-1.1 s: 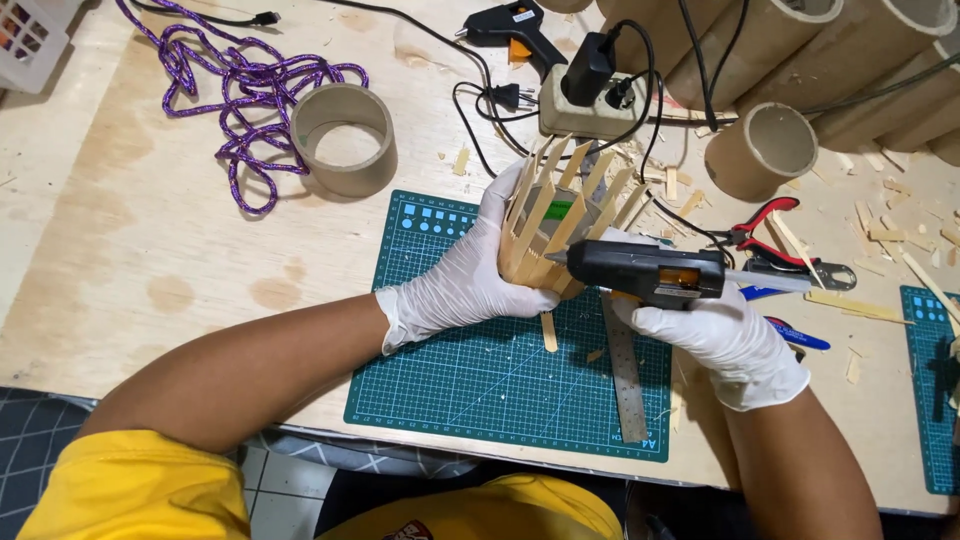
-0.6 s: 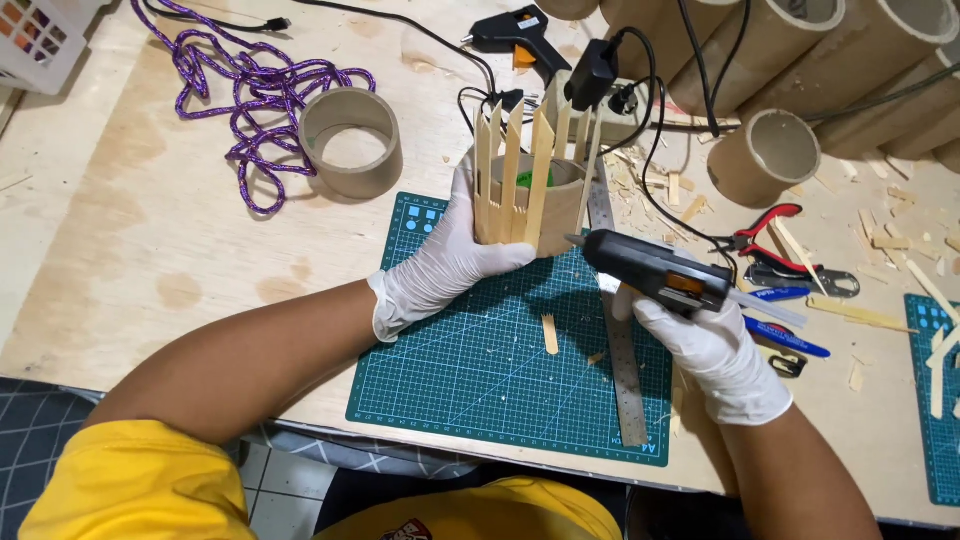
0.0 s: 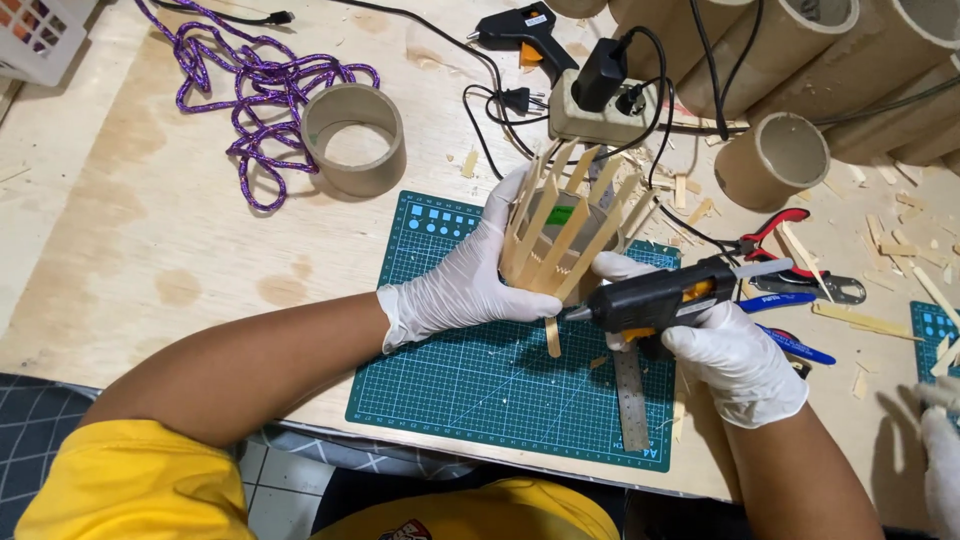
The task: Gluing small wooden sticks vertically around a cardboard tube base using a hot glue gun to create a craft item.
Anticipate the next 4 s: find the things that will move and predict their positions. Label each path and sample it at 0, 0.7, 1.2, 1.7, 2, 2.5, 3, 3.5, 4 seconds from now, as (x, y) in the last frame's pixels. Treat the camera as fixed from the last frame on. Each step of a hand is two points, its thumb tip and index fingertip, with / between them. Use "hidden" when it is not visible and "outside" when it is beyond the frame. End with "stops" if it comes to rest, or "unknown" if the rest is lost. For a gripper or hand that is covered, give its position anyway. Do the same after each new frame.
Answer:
cardboard tube ringed with wooden sticks: (564, 237) (539, 205) (538, 205) (537, 200) (535, 199) (535, 200) (534, 200) (520, 185) (526, 187)
black hot glue gun with glue stick: (663, 297) (672, 271) (658, 265) (651, 270) (645, 271) (646, 273) (645, 273) (633, 269) (810, 154)
left hand: (560, 311)/(538, 168) (547, 269)/(502, 150) (547, 269)/(499, 151) (543, 258)/(491, 137) (538, 258)/(491, 138) (538, 258)/(491, 140) (538, 258)/(489, 138) (542, 250)/(473, 125) (531, 245)/(496, 146)
right hand: (657, 334)/(621, 273) (670, 309)/(646, 268) (622, 295)/(623, 281) (607, 300)/(615, 291) (607, 296)/(614, 285) (611, 293)/(618, 278) (615, 293)/(620, 272) (632, 296)/(639, 262) (805, 198)/(847, 155)

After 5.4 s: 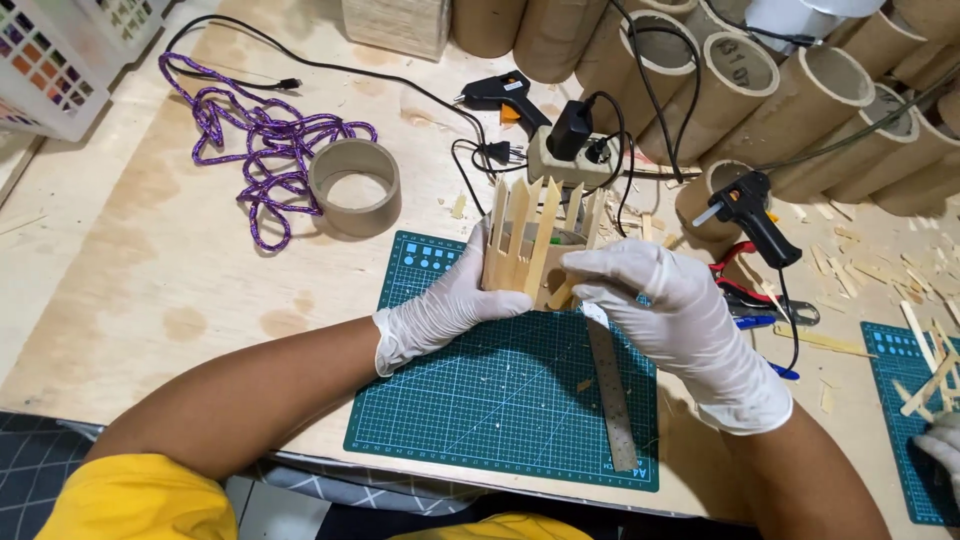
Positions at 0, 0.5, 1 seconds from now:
short notched wooden stick: (562, 293) (544, 280) (542, 264)
left hand: (540, 308)/(512, 208) (541, 296)/(510, 211) (536, 288)/(492, 211)
right hand: (573, 286)/(563, 256) (559, 263)/(553, 234) (569, 288)/(547, 275)

